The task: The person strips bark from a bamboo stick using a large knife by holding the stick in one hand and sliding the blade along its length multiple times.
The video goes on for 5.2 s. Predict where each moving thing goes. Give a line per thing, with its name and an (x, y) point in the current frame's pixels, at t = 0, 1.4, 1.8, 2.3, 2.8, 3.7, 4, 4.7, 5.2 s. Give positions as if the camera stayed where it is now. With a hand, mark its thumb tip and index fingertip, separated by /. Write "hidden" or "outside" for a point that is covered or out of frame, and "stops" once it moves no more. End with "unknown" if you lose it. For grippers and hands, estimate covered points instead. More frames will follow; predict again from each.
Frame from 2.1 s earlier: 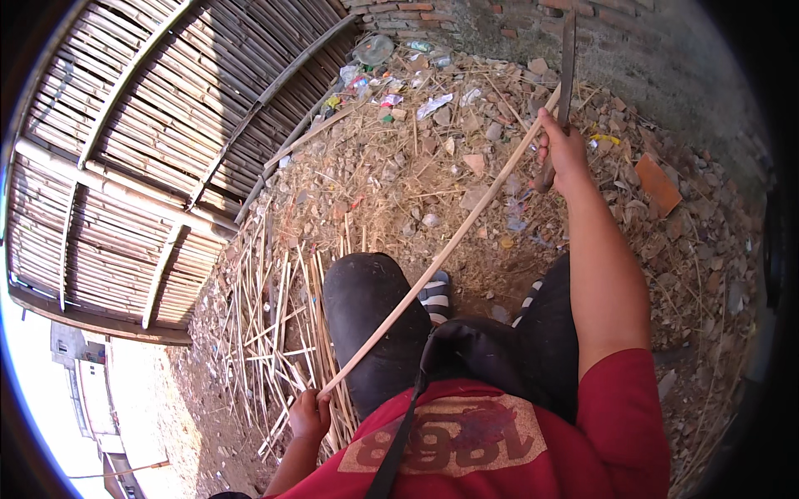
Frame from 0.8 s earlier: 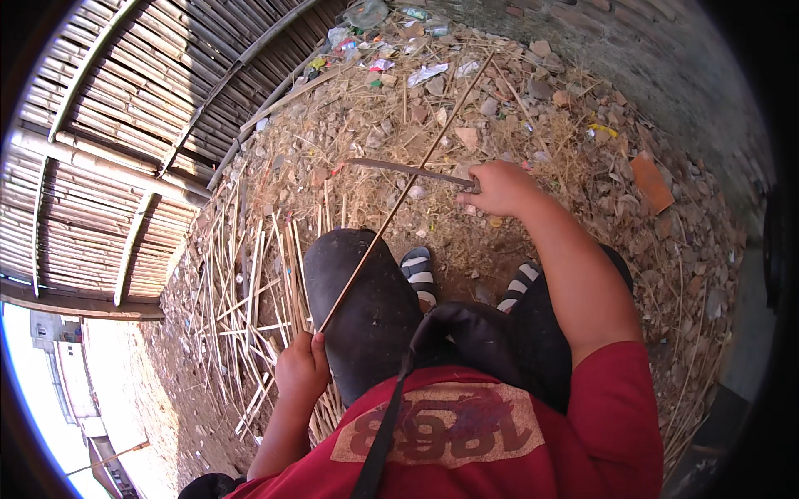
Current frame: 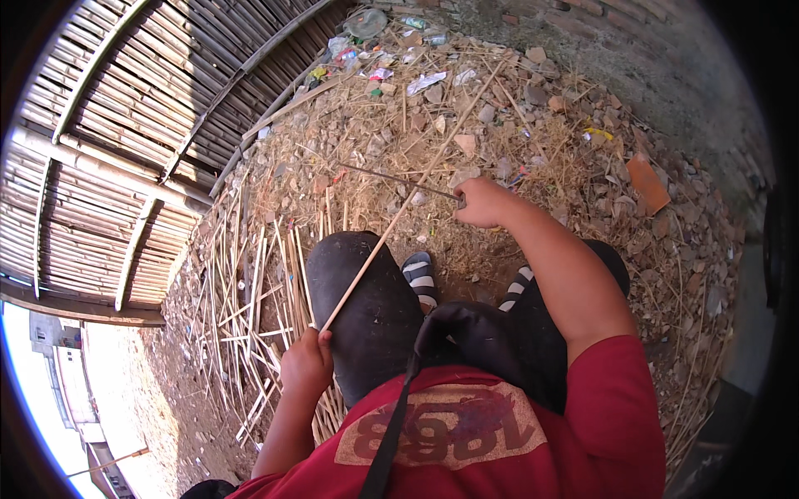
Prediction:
long thin bamboo stick: (416, 188) (416, 209) (419, 205) (419, 195) (403, 174) (419, 194) (419, 197) stops
large knife with wooden handle: (418, 186) (449, 165) (441, 153) (404, 186) (418, 178) (417, 198) (407, 222) (398, 229) (436, 182)
right hand: (454, 221)/(455, 211) (470, 200)/(471, 192) (464, 195)/(469, 189) (458, 208)/(457, 194) (465, 199)/(465, 187) (470, 209)/(469, 199) (463, 219)/(459, 208) (456, 226)/(451, 213) (472, 218)/(466, 208)

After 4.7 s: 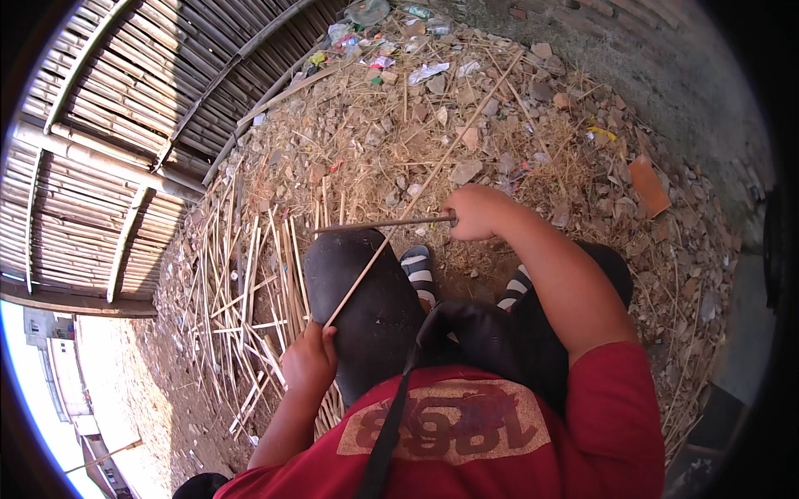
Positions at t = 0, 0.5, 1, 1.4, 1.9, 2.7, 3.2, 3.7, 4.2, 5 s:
long thin bamboo stick: (424, 186) (421, 191) (427, 190) (429, 192) (409, 180) (417, 181) (429, 189) (437, 189) (421, 166) (437, 177)
large knife with wooden handle: (402, 222) (444, 175) (415, 216) (400, 241) (411, 188) (413, 196) (427, 176) (427, 169) (395, 222) (469, 139)
right hand: (463, 222)/(458, 208) (480, 214)/(474, 203) (476, 227)/(468, 209) (459, 243)/(452, 230) (459, 218)/(456, 207) (470, 219)/(463, 204) (469, 218)/(463, 206) (466, 206)/(465, 192) (464, 220)/(458, 207) (480, 193)/(482, 185)

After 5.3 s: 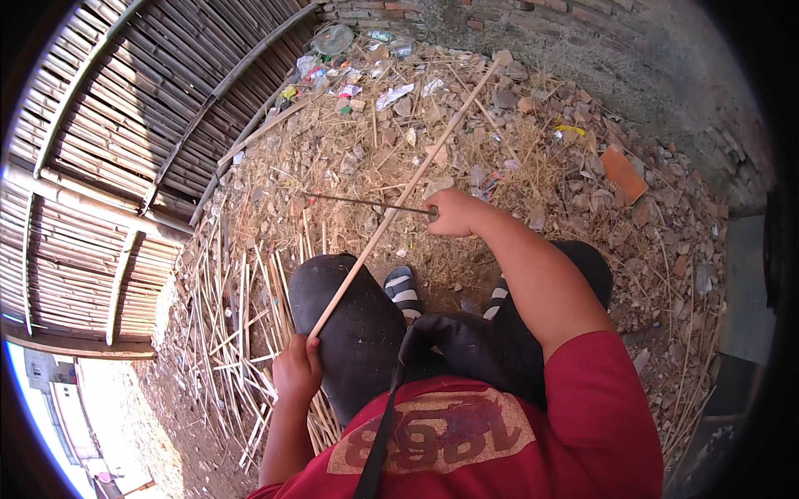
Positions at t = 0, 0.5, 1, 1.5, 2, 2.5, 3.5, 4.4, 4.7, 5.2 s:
long thin bamboo stick: (404, 197) (407, 202) (407, 193) (407, 198) (401, 193) (399, 189) (374, 191) (388, 201) (394, 194) (377, 202)
large knife with wooden handle: (387, 206) (417, 174) (374, 221) (423, 178) (380, 192) (437, 147) (392, 193) (397, 184) (364, 243) (387, 194)
left hand: (313, 338)/(306, 347) (312, 339)/(304, 348) (312, 339)/(305, 346) (310, 337)/(303, 345) (307, 336)/(301, 344) (304, 335)/(301, 345) (304, 349)/(297, 362) (302, 345)/(302, 362) (302, 343)/(304, 364) (302, 341)/(304, 358)
right hand: (437, 224)/(433, 211) (445, 215)/(441, 202) (432, 226)/(429, 209) (451, 216)/(449, 206) (438, 216)/(433, 200) (455, 194)/(461, 181) (447, 213)/(448, 200) (433, 217)/(430, 208) (417, 251)/(411, 237) (428, 228)/(423, 218)

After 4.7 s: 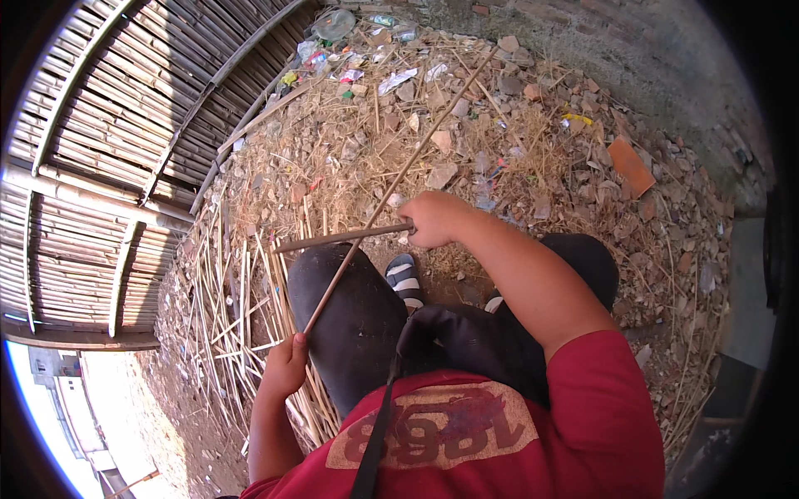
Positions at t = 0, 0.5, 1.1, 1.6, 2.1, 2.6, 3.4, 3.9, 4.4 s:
long thin bamboo stick: (396, 183) (378, 191) (392, 188) (382, 177) (392, 187) (387, 188) (392, 184) (386, 173) (393, 166)
large knife with wooden handle: (365, 233) (388, 183) (402, 172) (377, 200) (359, 234) (416, 157) (402, 176) (383, 177) (425, 122)
left hand: (301, 336)/(304, 357) (302, 334)/(303, 350) (302, 328)/(300, 341) (301, 328)/(301, 342) (300, 334)/(300, 347) (300, 331)/(299, 342) (297, 328)/(297, 342) (297, 330)/(297, 347) (293, 331)/(297, 351)
right hand: (419, 241)/(413, 227) (430, 219)/(426, 208) (438, 216)/(437, 203) (431, 221)/(426, 207) (424, 231)/(419, 217) (447, 195)/(449, 186) (448, 204)/(444, 194) (437, 206)/(436, 191) (463, 170)/(469, 154)

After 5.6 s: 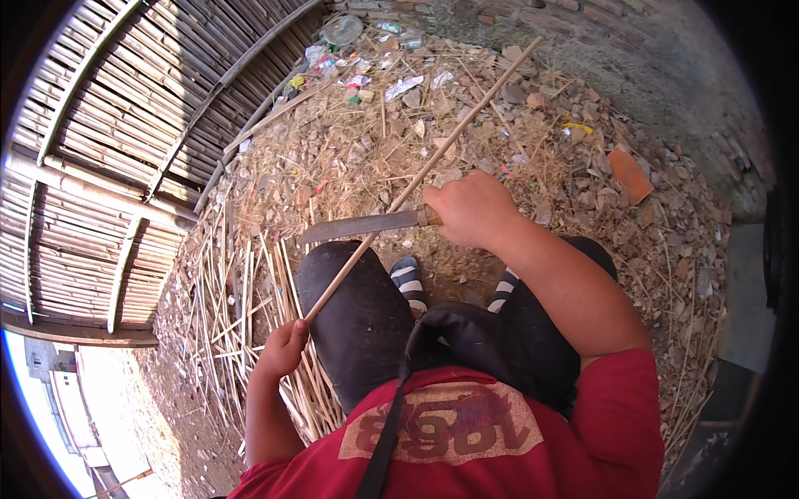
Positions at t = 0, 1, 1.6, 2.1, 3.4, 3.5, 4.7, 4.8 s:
long thin bamboo stick: (422, 175) (411, 176) (408, 180) (400, 174) (405, 190) (407, 191) (400, 169) (389, 170)
large knife with wooden handle: (390, 221) (393, 214) (419, 167) (405, 191) (414, 169) (427, 159) (382, 233) (417, 162)
right hand: (453, 213)/(451, 200) (461, 206)/(461, 193) (467, 192)/(467, 185) (460, 205)/(459, 198) (459, 208)/(457, 201) (465, 199)/(463, 192) (445, 226)/(444, 216) (461, 199)/(458, 190)

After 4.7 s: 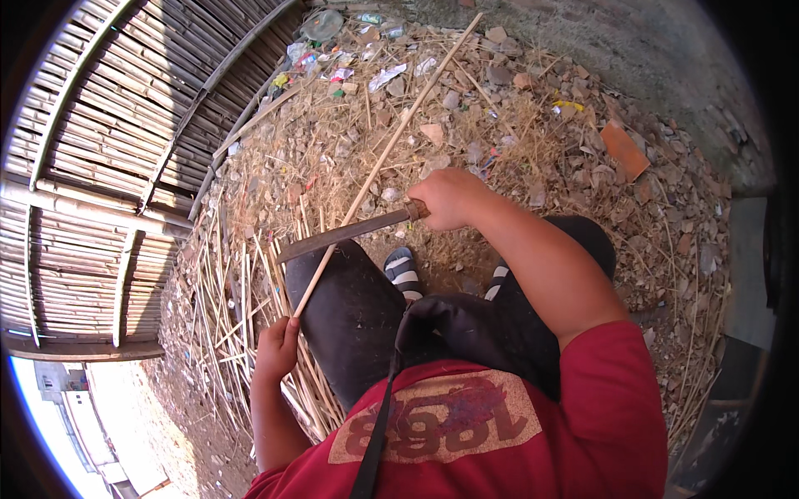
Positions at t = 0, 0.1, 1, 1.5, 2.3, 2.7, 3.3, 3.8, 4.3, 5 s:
large knife with wooden handle: (367, 226) (398, 151) (415, 150) (410, 130) (402, 142) (386, 187) (384, 179) (374, 216) (402, 162) (377, 186)
right hand: (432, 214)/(430, 204) (446, 185)/(443, 176) (454, 188)/(454, 177) (449, 180)/(452, 173) (449, 185)/(446, 176) (450, 199)/(447, 191) (448, 201)/(448, 188) (446, 212)/(442, 201) (456, 191)/(457, 181) (446, 197)/(445, 182)

